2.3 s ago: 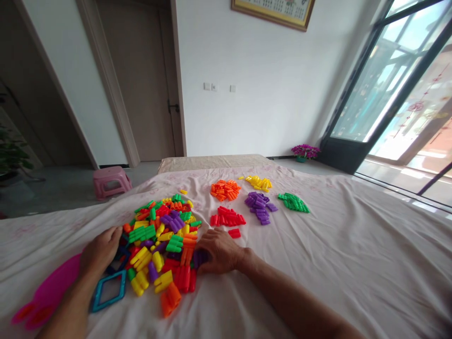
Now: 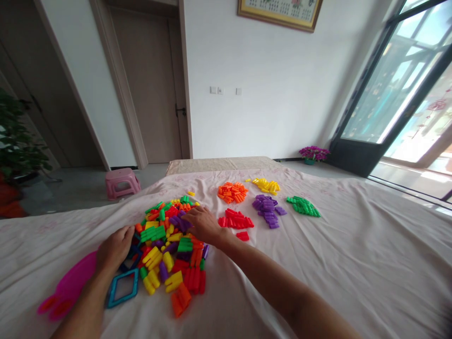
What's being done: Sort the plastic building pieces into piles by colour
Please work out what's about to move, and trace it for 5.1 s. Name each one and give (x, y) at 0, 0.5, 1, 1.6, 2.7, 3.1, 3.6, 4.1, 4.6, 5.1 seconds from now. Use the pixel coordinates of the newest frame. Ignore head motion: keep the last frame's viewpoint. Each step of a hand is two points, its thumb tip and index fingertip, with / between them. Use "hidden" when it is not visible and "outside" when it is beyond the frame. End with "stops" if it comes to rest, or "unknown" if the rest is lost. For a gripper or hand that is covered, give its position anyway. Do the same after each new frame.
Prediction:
purple building piece: (183, 221) (247, 194) (274, 199) hidden hidden hidden hidden hidden hidden hidden
purple building piece: (176, 223) (176, 223) (176, 223) (182, 216) (277, 201) hidden hidden hidden hidden hidden
purple building piece: hidden hidden hidden hidden (174, 221) (174, 221) (175, 218) (220, 196) (279, 202) hidden
right hand: (187, 232)/(181, 221) (245, 197)/(248, 190) (272, 197)/(275, 195) (183, 221)/(181, 215) (274, 200)/(276, 197) (239, 203)/(235, 198) (173, 224)/(180, 221) (223, 201)/(221, 196) (279, 204)/(280, 199) (221, 217)/(219, 214)

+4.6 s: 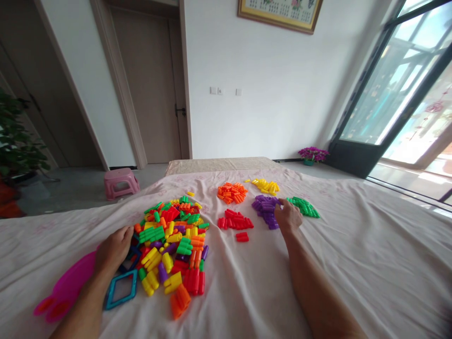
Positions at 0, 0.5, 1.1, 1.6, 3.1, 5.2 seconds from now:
orange building piece: (198, 241) (198, 241) (225, 200) hidden hidden hidden
green three-prong building piece: (184, 247) (184, 247) (184, 247) (184, 247) (302, 200) hidden
right hand: (279, 204)/(280, 200) (221, 217)/(219, 215) (222, 205)/(223, 204) (230, 202)/(226, 197) (297, 199)/(296, 194) (226, 223)/(223, 221)

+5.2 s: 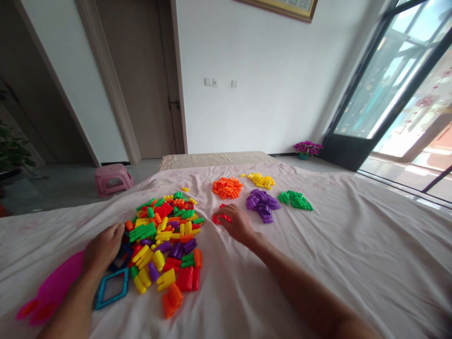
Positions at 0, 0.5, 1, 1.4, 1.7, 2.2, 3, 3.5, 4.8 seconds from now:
purple building piece: (190, 246) (191, 245) (262, 196) hidden hidden hidden hidden hidden hidden
purple building piece: (177, 250) (177, 250) (177, 250) (177, 250) (177, 250) (177, 251) (195, 220) (252, 200) hidden
right hand: (220, 217)/(217, 216) (198, 243)/(197, 238) (262, 196)/(262, 195) (215, 220)/(210, 220) (181, 249)/(171, 244) (182, 251)/(181, 243) (203, 224)/(198, 214) (253, 204)/(250, 197) (241, 214)/(237, 212)

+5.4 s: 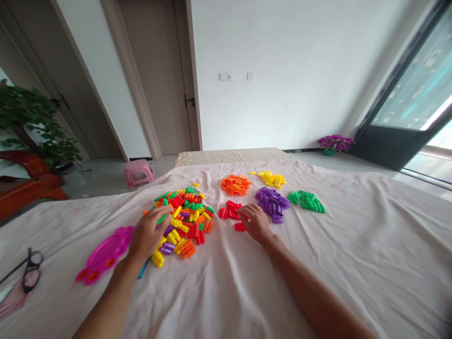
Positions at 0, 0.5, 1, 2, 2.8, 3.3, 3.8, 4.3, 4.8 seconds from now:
orange building piece: (209, 227) (209, 225) (242, 179) hidden hidden hidden hidden hidden hidden
small green building piece: (210, 210) (210, 210) (210, 210) (221, 201) hidden hidden hidden hidden hidden
yellow building piece: hidden hidden hidden hidden hidden (195, 215) (237, 182) (270, 175) hidden
left hand: (168, 219)/(172, 210) (145, 217)/(146, 215) stops
right hand: (238, 215)/(235, 214) (208, 232)/(209, 228) (240, 182)/(240, 175) (226, 203)/(225, 202) (279, 188)/(278, 185) (193, 223)/(192, 214) (239, 186)/(238, 183) (274, 178)/(272, 172) (185, 222)/(182, 215)

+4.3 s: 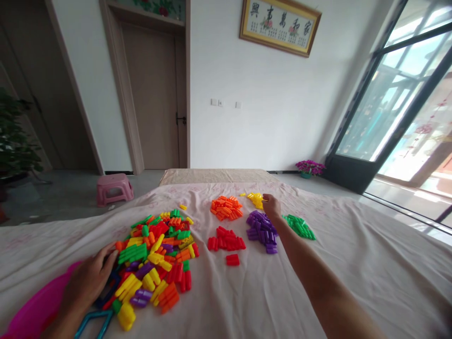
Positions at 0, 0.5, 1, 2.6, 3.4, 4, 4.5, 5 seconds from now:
yellow building piece: hidden hidden (184, 231) (252, 197) hidden hidden hidden hidden
yellow building piece: hidden hidden hidden hidden (161, 239) (188, 219) (209, 207) hidden
right hand: (265, 202)/(262, 196) (169, 257)/(166, 247) (187, 235)/(187, 236) (249, 201)/(246, 197) (164, 240)/(162, 241) (189, 215)/(190, 225) (214, 203)/(211, 211) unknown

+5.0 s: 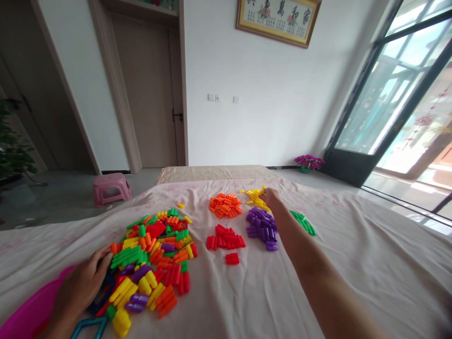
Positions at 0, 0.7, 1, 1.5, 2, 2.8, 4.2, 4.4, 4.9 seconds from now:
green building piece: (182, 234) (182, 234) (184, 231) (256, 207) hidden hidden hidden hidden hidden
small red building piece: hidden hidden hidden hidden hidden hidden (200, 253) (199, 252) (209, 240)
light blue square frame tile: (89, 330) (89, 330) (89, 330) (89, 330) outside stops
left hand: (109, 254)/(111, 247) (109, 254)/(111, 246) (109, 254)/(111, 246) (111, 253)/(113, 247) (132, 248)/(134, 235) (121, 250)/(126, 244) (123, 250)/(128, 247) stops

